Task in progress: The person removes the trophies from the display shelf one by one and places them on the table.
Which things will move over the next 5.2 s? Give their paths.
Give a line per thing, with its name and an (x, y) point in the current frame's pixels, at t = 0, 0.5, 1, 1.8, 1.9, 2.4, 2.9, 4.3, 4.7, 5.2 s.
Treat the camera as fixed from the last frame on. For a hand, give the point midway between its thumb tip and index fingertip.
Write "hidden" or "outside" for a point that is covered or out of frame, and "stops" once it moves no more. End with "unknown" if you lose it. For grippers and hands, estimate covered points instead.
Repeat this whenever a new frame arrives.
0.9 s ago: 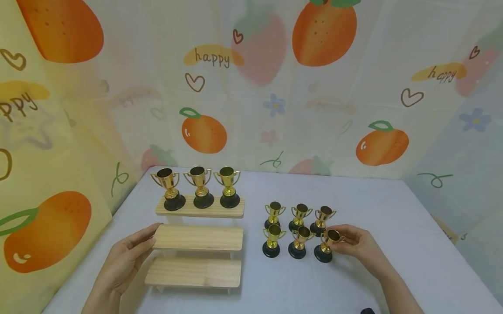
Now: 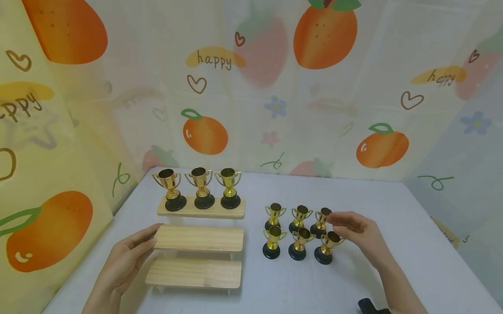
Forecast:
small yellow-gold trophy with black base: (229, 188) (229, 188) (229, 188) (229, 188) (229, 188) (229, 188) (229, 188) (230, 190) (235, 192) (244, 195)
right hand: (325, 220) (310, 208) (278, 197) (244, 180) (241, 179) (229, 176) (223, 175) (224, 177) (230, 179) (240, 183)

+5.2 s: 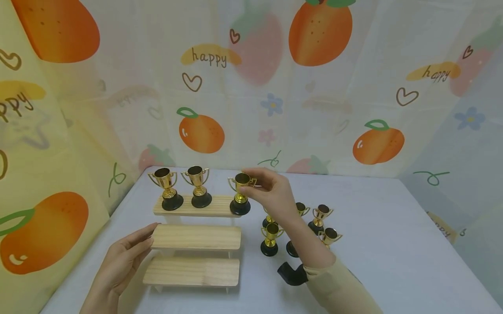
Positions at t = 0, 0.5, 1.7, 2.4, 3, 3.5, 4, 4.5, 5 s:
small yellow-gold trophy with black base: (241, 194) (253, 200) (265, 231) (269, 252) (270, 262) (270, 266) (270, 269) stops
right hand: (237, 181) (250, 187) (263, 219) (266, 241) (266, 250) (267, 254) (266, 257) stops

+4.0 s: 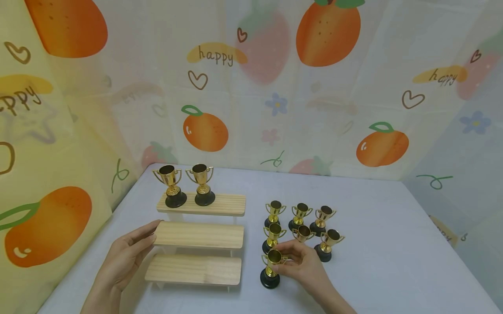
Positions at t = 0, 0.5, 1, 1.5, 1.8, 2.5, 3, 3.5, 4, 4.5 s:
right hand: (268, 257) (267, 259) (267, 260) (267, 259) (267, 256) (258, 232) (239, 220) (224, 193) (215, 170) (208, 168)

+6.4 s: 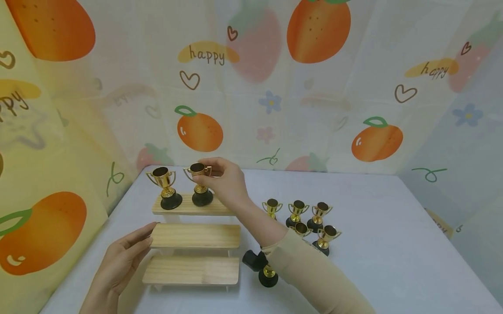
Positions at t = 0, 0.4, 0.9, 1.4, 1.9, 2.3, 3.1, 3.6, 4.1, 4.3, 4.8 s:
small gold trophy with black base: (200, 185) (208, 183) (227, 193) (257, 205) (284, 213) (296, 224) (303, 251) (301, 262) (299, 269) stops
right hand: (192, 170) (201, 170) (222, 181) (253, 194) (283, 202) (292, 212) (300, 239) (297, 251) (295, 257) stops

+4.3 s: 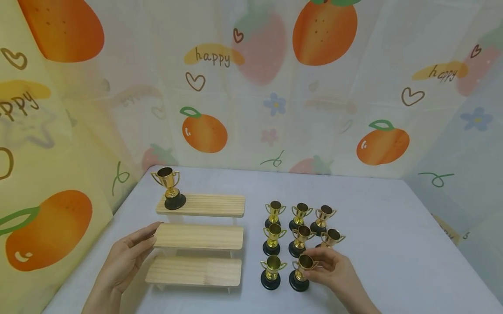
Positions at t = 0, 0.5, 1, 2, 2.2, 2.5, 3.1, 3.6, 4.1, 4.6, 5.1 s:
right hand: (298, 261) (297, 263) (297, 261) (286, 239) (278, 232) (262, 225) (213, 197) (186, 178) (164, 176) stops

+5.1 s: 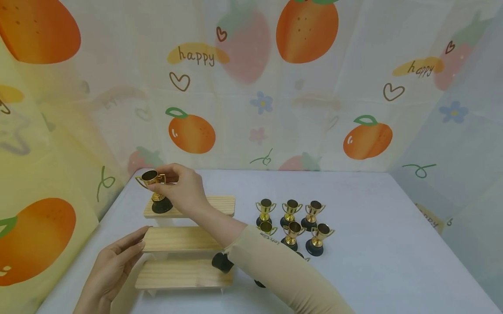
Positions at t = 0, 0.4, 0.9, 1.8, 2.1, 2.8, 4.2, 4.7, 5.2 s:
small gold trophy with black base: (156, 192) (156, 192) (160, 193) (185, 199) (198, 206) (222, 212) (290, 222) (312, 233) (326, 240)
right hand: (148, 178) (148, 179) (153, 180) (177, 188) (190, 194) (217, 201) (289, 210) (312, 223) (327, 228)

